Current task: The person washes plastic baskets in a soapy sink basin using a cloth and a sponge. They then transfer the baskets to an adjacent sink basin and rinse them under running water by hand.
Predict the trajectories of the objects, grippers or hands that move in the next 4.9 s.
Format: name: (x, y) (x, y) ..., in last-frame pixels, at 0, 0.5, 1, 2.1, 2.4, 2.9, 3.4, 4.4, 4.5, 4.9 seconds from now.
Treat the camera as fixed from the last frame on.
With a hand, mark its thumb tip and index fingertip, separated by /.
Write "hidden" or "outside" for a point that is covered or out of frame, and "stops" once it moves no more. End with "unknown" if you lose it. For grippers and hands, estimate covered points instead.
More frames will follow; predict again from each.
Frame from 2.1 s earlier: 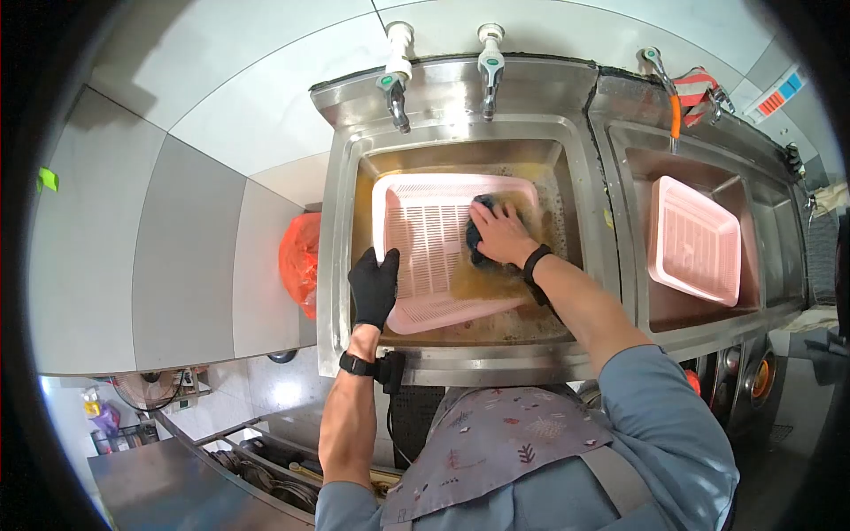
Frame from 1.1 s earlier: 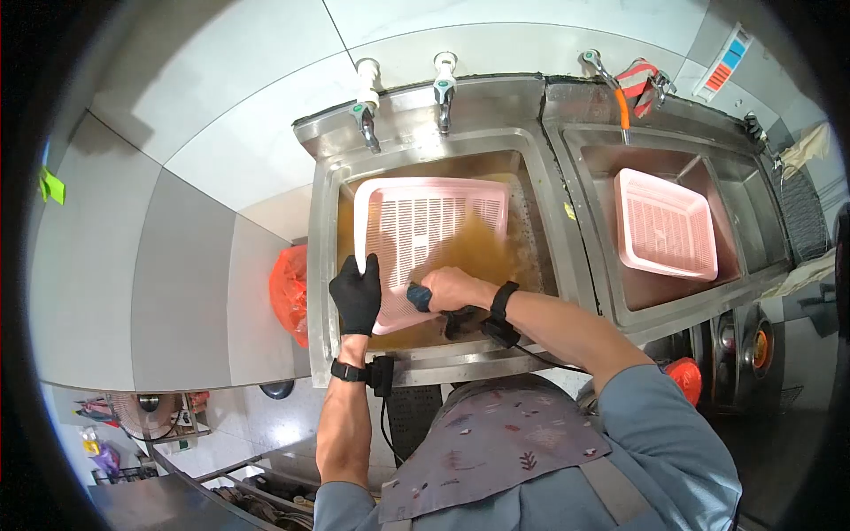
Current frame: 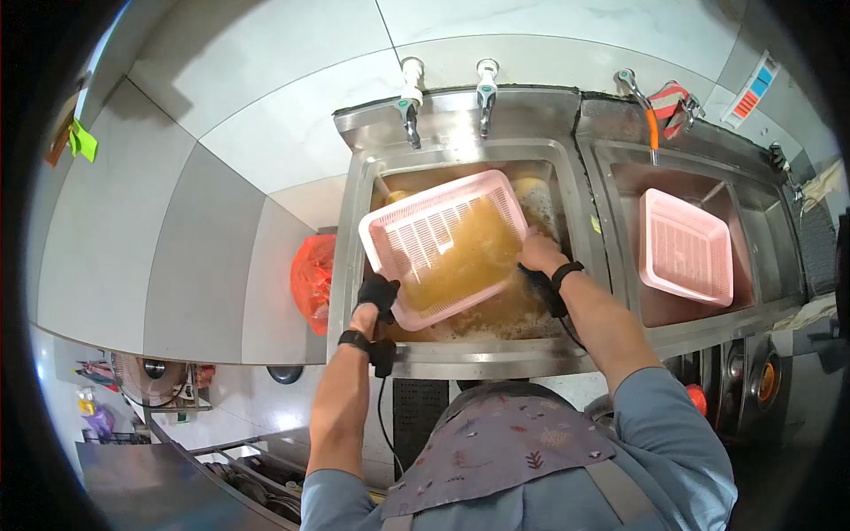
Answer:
large pink slotted basket: (445, 250) (461, 235) (460, 219) (525, 244) (524, 237) (490, 246) (452, 264) (522, 212) (524, 212) (452, 243)
left hand: (400, 280)/(390, 274) (414, 263)/(411, 264) (400, 273)/(407, 265) (446, 283)/(448, 278) (444, 277)/(450, 277) (395, 257)/(407, 252) (318, 255)/(345, 251) (396, 216)/(415, 211) (410, 238)/(422, 231) (393, 257)/(395, 264)
right hand: (521, 253)/(534, 228) (535, 233)/(539, 228) (567, 240)/(569, 228) (616, 246)/(610, 245) (613, 244)/(610, 248) (581, 230)/(572, 228) (540, 213)/(528, 211) (631, 167)/(622, 161) (634, 154)/(625, 148) (488, 147)/(486, 135)

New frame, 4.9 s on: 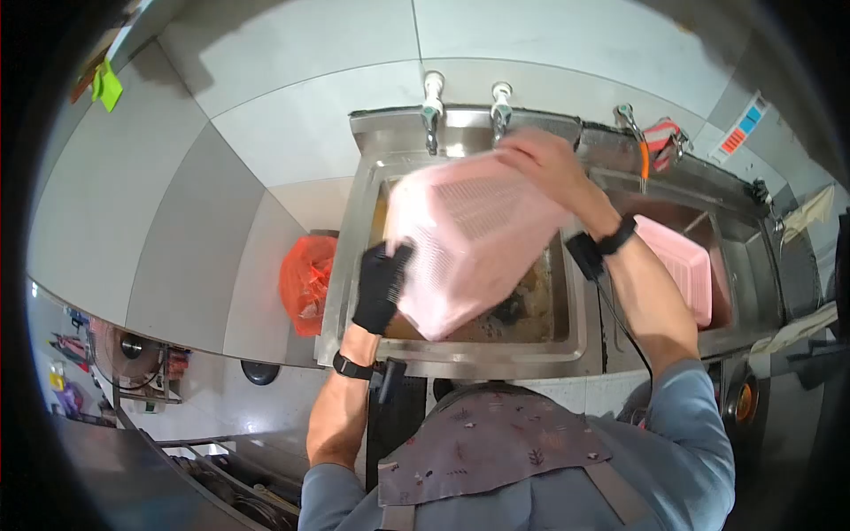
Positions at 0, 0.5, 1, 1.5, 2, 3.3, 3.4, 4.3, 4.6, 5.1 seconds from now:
large pink slotted basket: (467, 239) (369, 240) (359, 250) (378, 247) (398, 244) (407, 244) (411, 244) (455, 238) (493, 257) (462, 274)
dark cloth: (506, 311) (506, 311) (497, 288) (511, 253) hidden (516, 294) stops
green scouring sponge: hidden hidden (495, 265) (497, 215) (492, 176) (499, 213) (500, 214) (503, 184) (518, 206) (470, 222)
left hand: (409, 248)/(408, 256) (299, 288)/(309, 275) (307, 297)/(320, 284) (314, 290)/(328, 278) (322, 294)/(339, 282) (340, 295)/(362, 283) (343, 292)/(365, 280) (440, 174)/(432, 154) (501, 208)/(491, 202) (453, 228)/(448, 224)
right hand: (510, 156)/(508, 146) (500, 282)/(500, 254) (497, 264)/(499, 259) (504, 213)/(503, 212) (496, 173)/(494, 168) (495, 221)/(492, 205) (497, 224)/(494, 211) (516, 189)/(499, 172) (535, 208)/(514, 193) (475, 233)/(467, 211)

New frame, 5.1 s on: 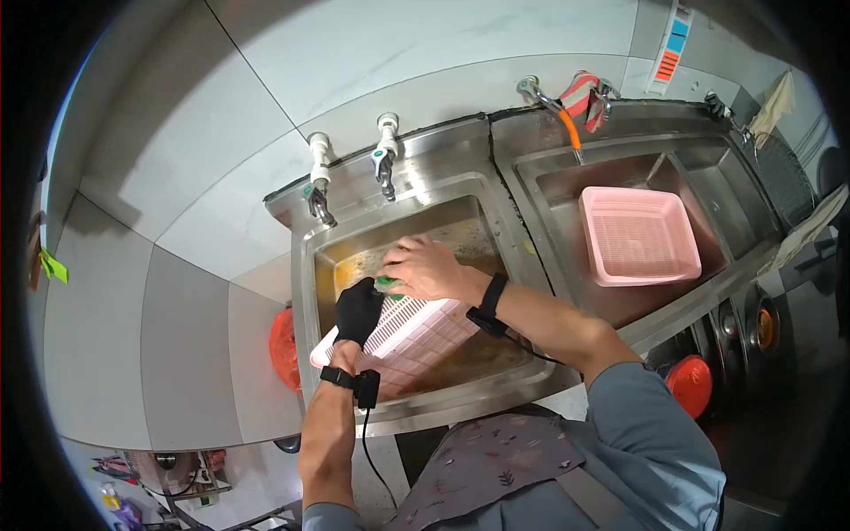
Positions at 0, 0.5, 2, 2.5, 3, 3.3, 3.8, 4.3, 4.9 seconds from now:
large pink slotted basket: (405, 332) (412, 320) (381, 312) (380, 317) (374, 323) (379, 318) (384, 317) (387, 301) (361, 313)
green scouring sponge: (390, 283) (413, 256) hidden (402, 244) (456, 297) (412, 249) (415, 249) (456, 299) (453, 256)
left hand: (380, 291)/(376, 288) (391, 281)/(375, 295) (332, 286)/(329, 303) (338, 283)/(334, 301) (327, 290)/(327, 306) (346, 287)/(342, 301) (342, 289)/(340, 307) (321, 300)/(326, 313) (295, 339)/(296, 331)
right hand: (395, 295)/(380, 276) (419, 258)/(406, 248) (483, 296)/(484, 295) (408, 258)/(408, 237) (467, 297)/(469, 294) (410, 244)/(414, 233) (414, 249)/(414, 249) (442, 271)/(436, 280) (455, 260)/(454, 257)

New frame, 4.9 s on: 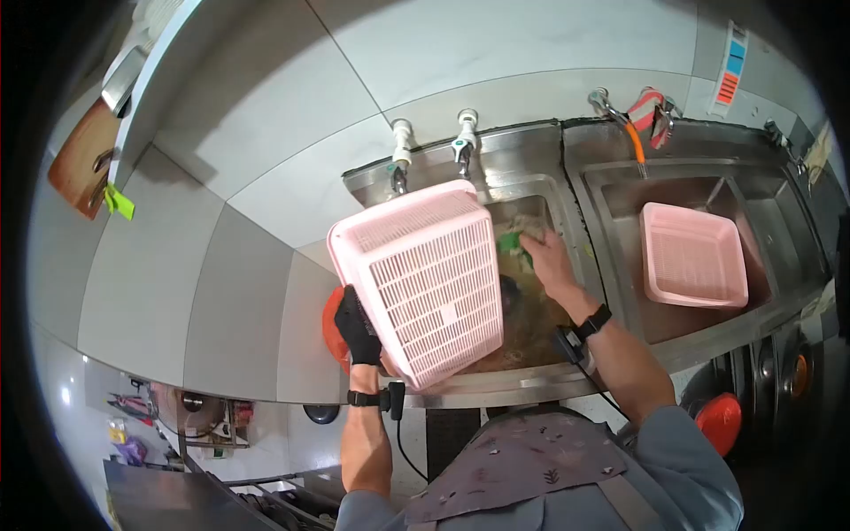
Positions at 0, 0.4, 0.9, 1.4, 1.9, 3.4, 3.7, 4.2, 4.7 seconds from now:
large pink slotted basket: (422, 284) (431, 274) (448, 279) (451, 279) (458, 276) (459, 276) (457, 273) (433, 277) (414, 277)
green scouring sponge: (515, 243) (459, 231) (467, 255) (471, 275) (481, 289) (475, 291) (473, 323) (527, 298) (526, 318)
left hand: (356, 297)/(358, 291) (370, 286)/(383, 285) (384, 284)/(402, 287) (391, 283)/(406, 294) (401, 284)/(412, 286) (402, 279)/(414, 288) (398, 285)/(405, 285) (368, 302)/(377, 293) (345, 325)/(354, 316)
right hand: (516, 247)/(515, 244) (458, 259)/(445, 237) (468, 270)/(458, 261) (478, 270)/(471, 257) (480, 261)/(486, 252) (473, 272)/(476, 262) (485, 320)/(485, 314) (527, 288)/(532, 278) (532, 303)/(527, 296)

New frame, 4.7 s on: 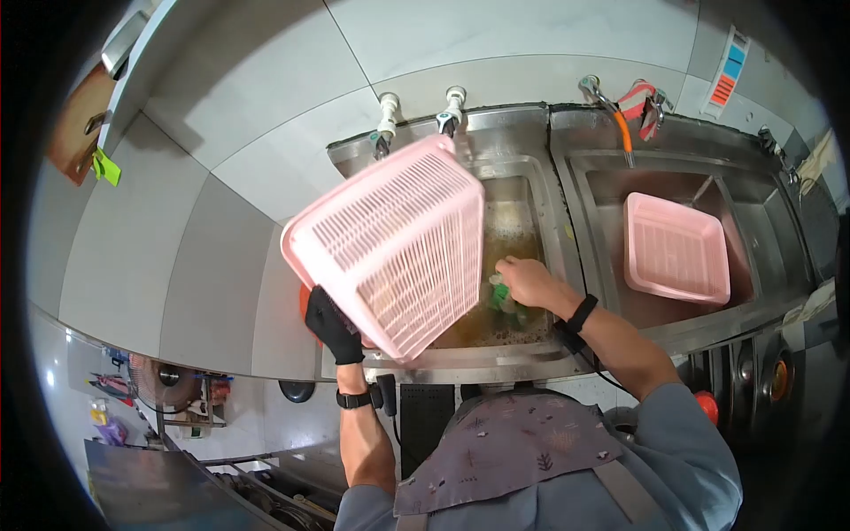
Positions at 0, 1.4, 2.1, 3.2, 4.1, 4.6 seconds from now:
large pink slotted basket: (390, 247) (355, 258) (430, 265) (450, 247) (397, 259) (452, 282)
green scouring sponge: (502, 293) (507, 341) stops
left hand: (318, 292)/(328, 284) (333, 304)/(343, 298) (345, 299)/(349, 292) (349, 292)/(355, 286) (355, 313)/(358, 306) (357, 314)/(361, 309)
right hand: (509, 280)/(504, 273) (485, 233)/(474, 242) (498, 251)/(502, 244) (496, 220)/(498, 223) (453, 216)/(462, 210) (505, 237)/(513, 227)

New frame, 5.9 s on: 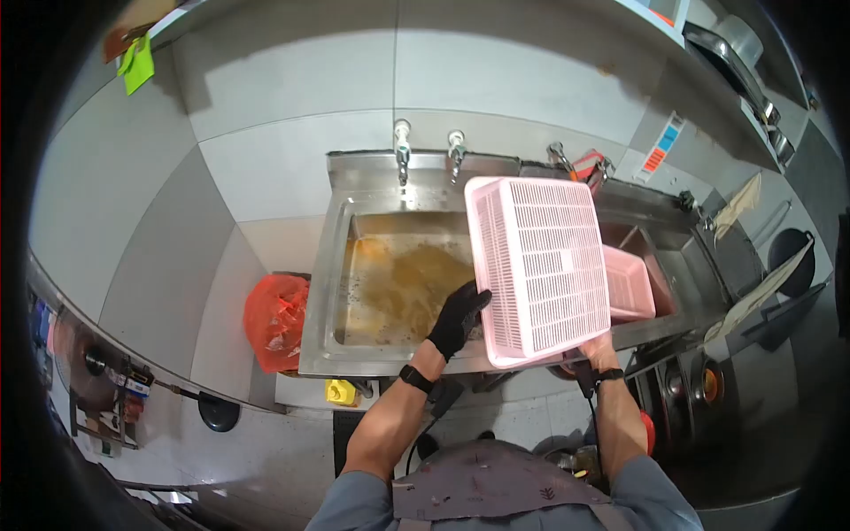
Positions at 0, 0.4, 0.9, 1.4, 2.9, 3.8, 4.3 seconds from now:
large pink slotted basket: (539, 269) (556, 262) (662, 210) (645, 275) (596, 271) (629, 247) (639, 241)
smaller pink plastic basket: (626, 283) (626, 283) (626, 283) (626, 283) hidden (633, 249) (658, 231)
left hand: (489, 292)/(494, 283) (512, 287)/(514, 277) (586, 261)/(578, 254) (597, 260)/(590, 258) (559, 282)/(546, 280) (583, 287)/(581, 287) (598, 255)/(596, 253)
right hand: (596, 303)/(581, 296) (608, 301)/(597, 296) (696, 264)/(689, 259) (671, 299)/(670, 290) (634, 278)/(633, 266) (682, 249)/(682, 242) (693, 265)/(702, 250)

